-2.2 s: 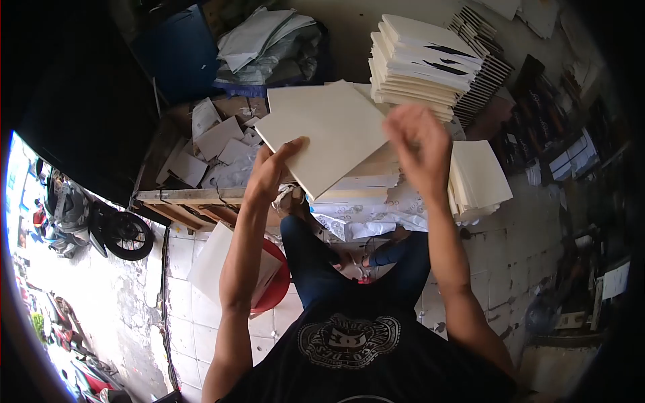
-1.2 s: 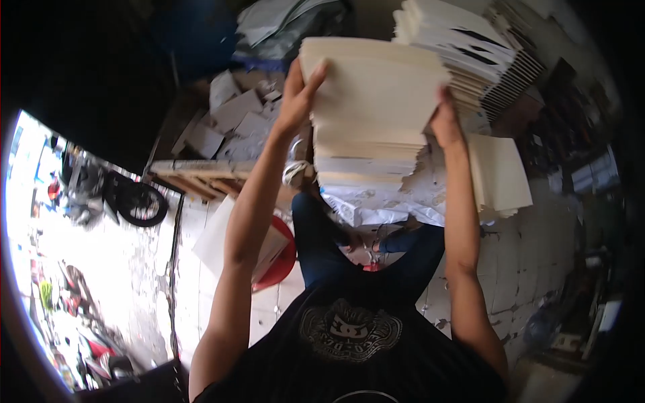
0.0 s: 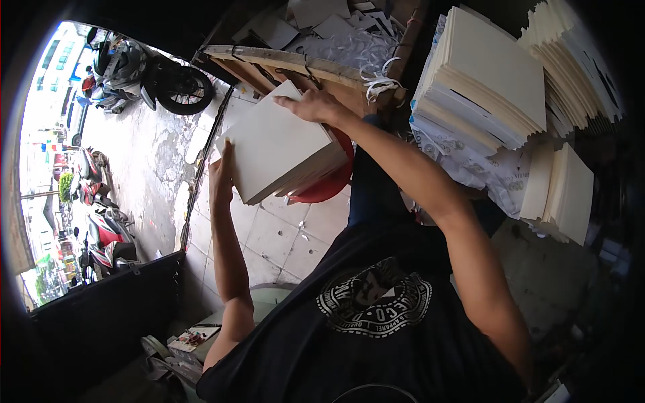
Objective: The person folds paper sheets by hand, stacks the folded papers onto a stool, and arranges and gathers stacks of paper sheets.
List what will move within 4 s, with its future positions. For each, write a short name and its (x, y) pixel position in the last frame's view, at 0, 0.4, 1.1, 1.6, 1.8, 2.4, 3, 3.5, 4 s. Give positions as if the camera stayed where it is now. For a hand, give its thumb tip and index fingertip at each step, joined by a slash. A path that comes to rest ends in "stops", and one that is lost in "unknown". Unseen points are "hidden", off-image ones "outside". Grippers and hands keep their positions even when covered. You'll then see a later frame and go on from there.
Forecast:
bundle of folded cream paper sheets: (274, 144) (286, 145) (272, 144) (290, 140) stops
bundle of folded cream sheets with black-marked edges: hidden hidden hidden hidden hidden hidden hidden (538, 45) (532, 57)
left hand: (229, 143)/(242, 156) (232, 142)/(247, 157) (218, 176)/(249, 155) unknown
right hand: (276, 102)/(291, 70) (301, 88)/(311, 88) (326, 105)/(313, 100) unknown

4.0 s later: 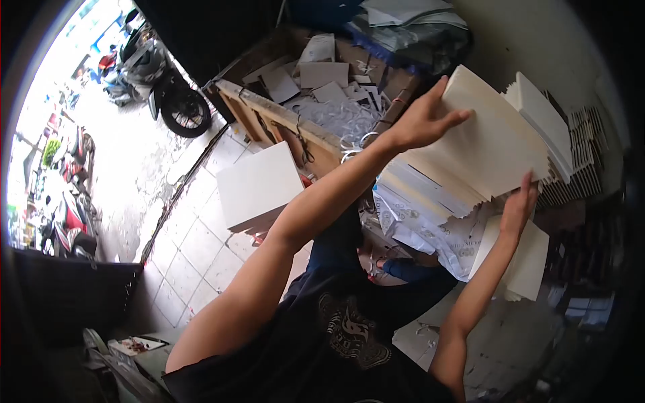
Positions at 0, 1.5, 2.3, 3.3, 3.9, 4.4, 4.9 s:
bundle of folded cream sheets with black-marked edges: (484, 136) outside (247, 176) (255, 177) (253, 173) (309, 199) (309, 199)
left hand: (467, 116)/(457, 81) outside (206, 186)/(217, 193) (179, 187)/(206, 181) (182, 183)/(211, 173) (418, 7)/(426, 8) (537, 105)/(527, 104)
right hand: (531, 171)/(521, 160) (466, 53)/(455, 21) (266, 149)/(272, 145) (306, 134)/(303, 133) (297, 148)/(295, 145) (592, 225)/(589, 198) (582, 197)/(575, 184)

